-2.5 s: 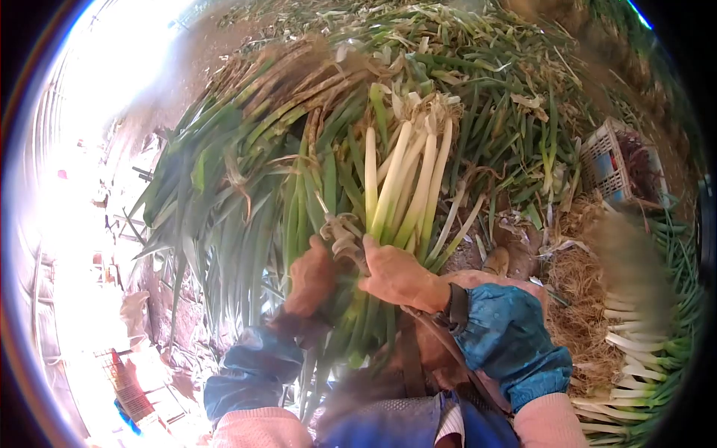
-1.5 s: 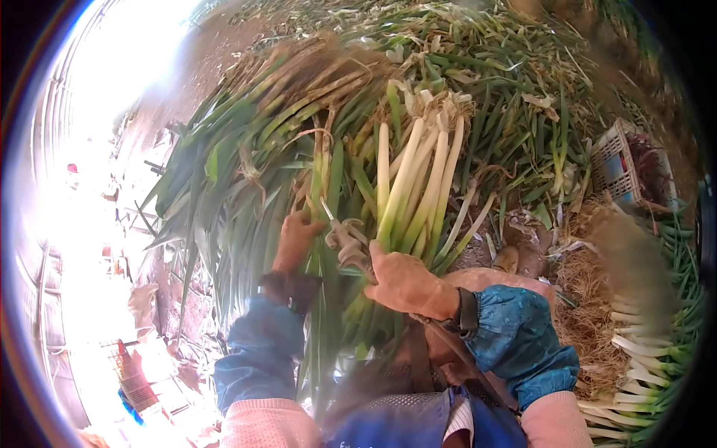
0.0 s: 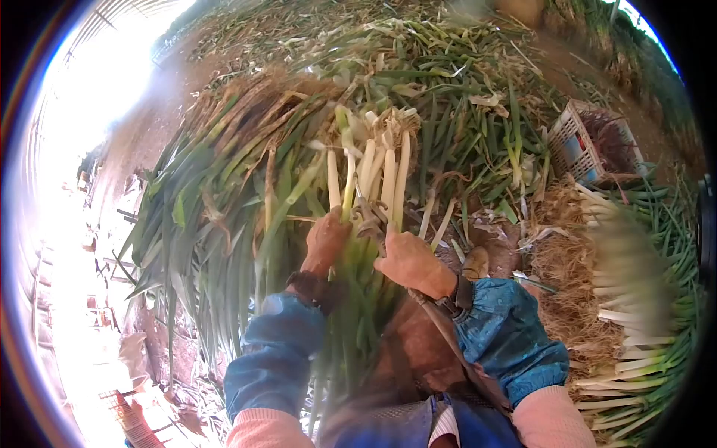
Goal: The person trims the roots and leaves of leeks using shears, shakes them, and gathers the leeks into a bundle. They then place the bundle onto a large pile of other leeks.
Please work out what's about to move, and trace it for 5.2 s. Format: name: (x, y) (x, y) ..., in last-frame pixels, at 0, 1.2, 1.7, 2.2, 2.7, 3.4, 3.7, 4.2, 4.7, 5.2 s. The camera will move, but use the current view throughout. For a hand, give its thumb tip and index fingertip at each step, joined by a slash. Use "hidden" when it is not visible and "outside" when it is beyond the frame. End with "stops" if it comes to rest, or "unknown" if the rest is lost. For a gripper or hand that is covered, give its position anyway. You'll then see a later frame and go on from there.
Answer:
metal trimming tool with hose: (371, 221) (336, 245) (314, 252) (318, 247) (312, 259) (324, 264) (325, 271) (311, 285) (344, 239) (328, 230)
thin pale green leek: (347, 204) (305, 215) (305, 215) (305, 215) (305, 215) (305, 215) (305, 215) (305, 215) (305, 215) hidden
long white-stemmed leek: (268, 213) (270, 224) (266, 218) (265, 211) (235, 231) (282, 239) (274, 242) (277, 245) (320, 228) (308, 237)
left hand: (349, 223)/(341, 217) (282, 256)/(269, 247) (268, 242)/(258, 236) (272, 234)/(271, 233) (239, 249)/(230, 244) (294, 263)/(289, 259) (282, 260)/(271, 256) (280, 263)/(286, 258) (327, 241)/(321, 241) (314, 264)/(311, 265)
right hand: (383, 259)/(395, 238) (352, 285)/(364, 256) (336, 289)/(346, 263) (339, 285)/(349, 259) (337, 302)/(344, 271) (350, 303)/(357, 274) (351, 307)/(359, 279) (345, 322)/(348, 294) (360, 276)/(371, 251) (342, 260)/(351, 245)

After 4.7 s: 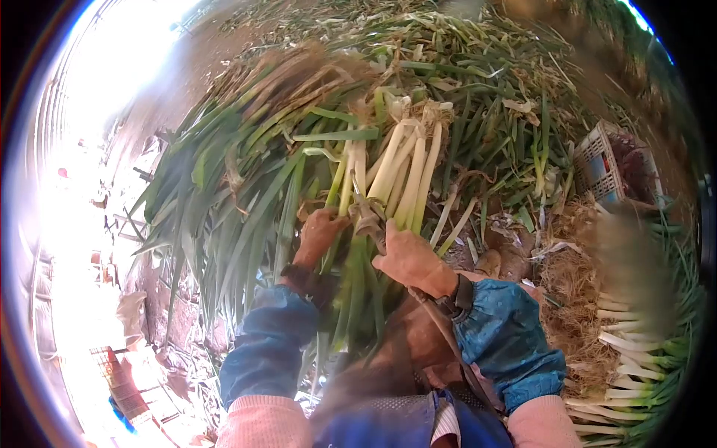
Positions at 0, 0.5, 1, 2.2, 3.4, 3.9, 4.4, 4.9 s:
metal trimming tool with hose: (367, 218) (352, 206) (381, 173) hidden hidden hidden hidden hidden
long white-stemmed leek: (344, 204) (332, 211) (326, 196) (357, 160) (366, 185) (349, 240) (447, 245) (619, 440)
clump of pale leek skin: hidden hidden hidden (372, 115) (448, 105) (544, 123) hidden hidden
left hand: (348, 219)/(341, 218) (332, 240)/(329, 241) (320, 225)/(321, 224) (357, 182)/(352, 178) (365, 228)/(365, 234) (342, 288)/(347, 290) (435, 265)/(438, 265) (492, 231)/(490, 225)
right hand: (379, 257)/(393, 234) (363, 238)/(374, 226) (385, 205)/(399, 203) (567, 260)/(573, 258) (430, 133)/(472, 77) (557, 124)/(560, 125) (469, 248)/(474, 246) (619, 423)/(620, 426)

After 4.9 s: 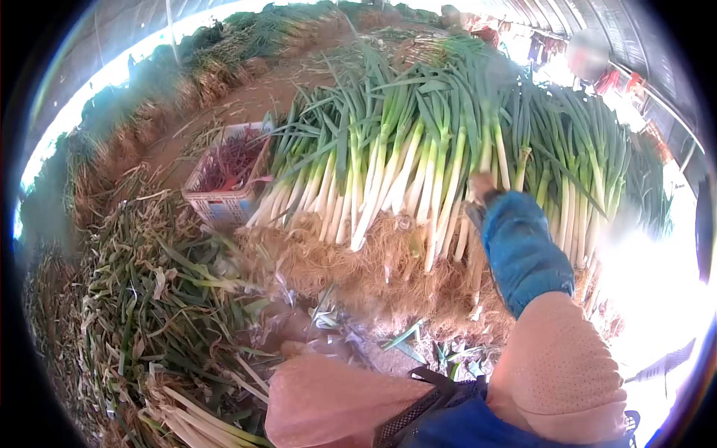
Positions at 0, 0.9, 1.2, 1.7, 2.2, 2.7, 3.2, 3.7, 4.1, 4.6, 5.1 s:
bundle of peeled leeks: (213, 431) (213, 431) outside (199, 443) outside outside outside (221, 446) outside outside outside
left hand: (227, 409)/(226, 403) outside outside outside outside outside outside (245, 444)/(245, 442) outside outside outside
right hand: (465, 173)/(468, 169) (189, 346)/(198, 343) (257, 394)/(259, 391) (260, 402)/(265, 406) (229, 425)/(232, 427) (226, 427)/(232, 429) (224, 427)/(230, 429) (227, 424)/(233, 427) (228, 426)/(233, 429) (222, 435)/(226, 434) (218, 443)/(221, 443)

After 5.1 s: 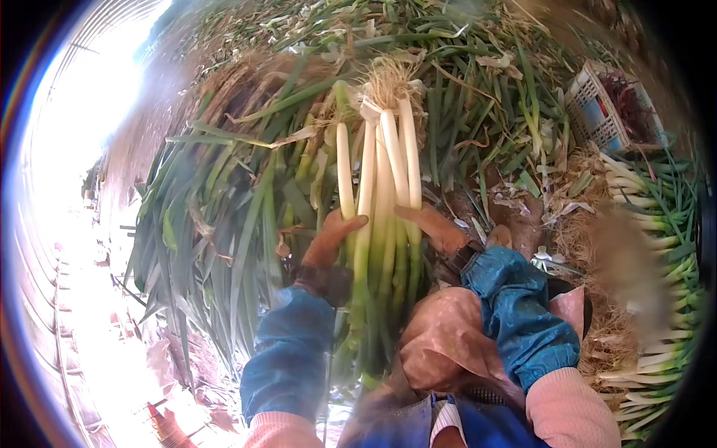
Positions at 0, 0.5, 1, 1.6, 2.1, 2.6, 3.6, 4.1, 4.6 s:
bundle of peeled leeks: (382, 224) (385, 223) (394, 222) (383, 221) (312, 225) (373, 210) (358, 240) (191, 356) outside
left hand: (364, 217)/(369, 212) (364, 215)/(353, 205) (382, 212)/(349, 210) (360, 216)/(368, 220) (285, 231)/(305, 217) (351, 215)/(357, 205) (336, 250)/(345, 224) (170, 359)/(177, 316) outside
right hand: (397, 209)/(389, 207) (406, 212)/(393, 208) (411, 224)/(396, 213) (398, 213)/(387, 211) (325, 231)/(322, 202) (381, 210)/(373, 201) (378, 246)/(365, 233) (206, 374)/(182, 338) (527, 447)/(442, 380)

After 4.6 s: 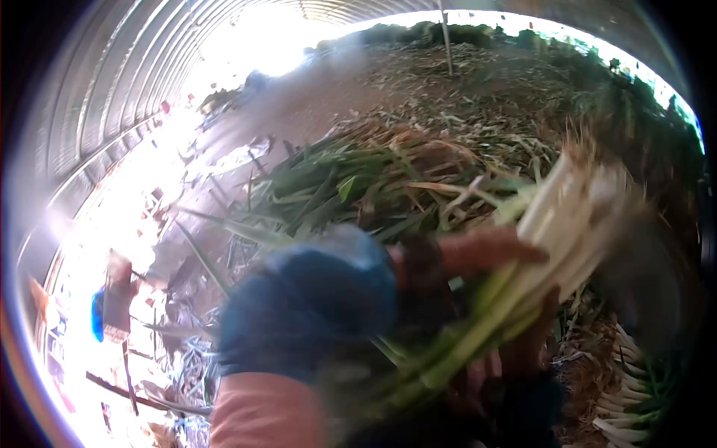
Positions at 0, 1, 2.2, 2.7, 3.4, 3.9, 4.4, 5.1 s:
bundle of peeled leeks: (527, 274) (532, 339) (532, 334) (532, 340) (535, 340) (537, 341) (534, 340) (536, 355)
loose outer leek leaf: hidden (543, 249) (540, 251) (538, 267) (598, 241) (635, 221) hidden hidden
left hand: (539, 253)/(529, 256) (526, 335)/(533, 306) (520, 340)/(529, 309) (524, 350)/(533, 315) (525, 362)/(537, 325) (527, 367)/(537, 330) (531, 361)/(537, 331) (522, 374)/(539, 338)
right hand: (557, 278)/(532, 259) (600, 313)/(600, 315) (586, 296)/(588, 297) (573, 315)/(575, 315) (587, 322)/(586, 323) (650, 246)/(655, 234) (543, 337)/(552, 338) (582, 340)/(582, 345)

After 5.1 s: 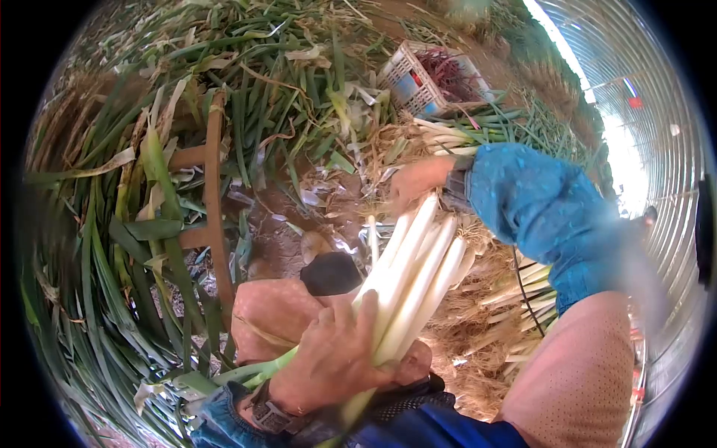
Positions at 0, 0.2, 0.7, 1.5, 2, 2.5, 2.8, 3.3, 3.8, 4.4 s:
bundle of peeled leeks: (387, 319) (388, 315) (390, 333) (387, 324) (389, 326) (380, 328) (378, 326) (368, 336) (365, 336) (374, 336)
left hand: (390, 359)/(367, 290) (390, 354)/(369, 287) (378, 359)/(359, 295) (379, 351)/(361, 295) (368, 349)/(363, 288) (362, 347)/(349, 285) (360, 342)/(343, 278) (351, 341)/(330, 277) (346, 338)/(329, 279) (360, 343)/(330, 277)
right hand: (407, 189)/(408, 191) (400, 151)/(404, 149) (443, 194)/(456, 193) (447, 172)/(454, 176) (467, 189)/(471, 196) (486, 145)/(490, 145) (434, 150)/(436, 149) (419, 237)/(439, 225) (465, 168)/(470, 169) (476, 159)/(486, 164)

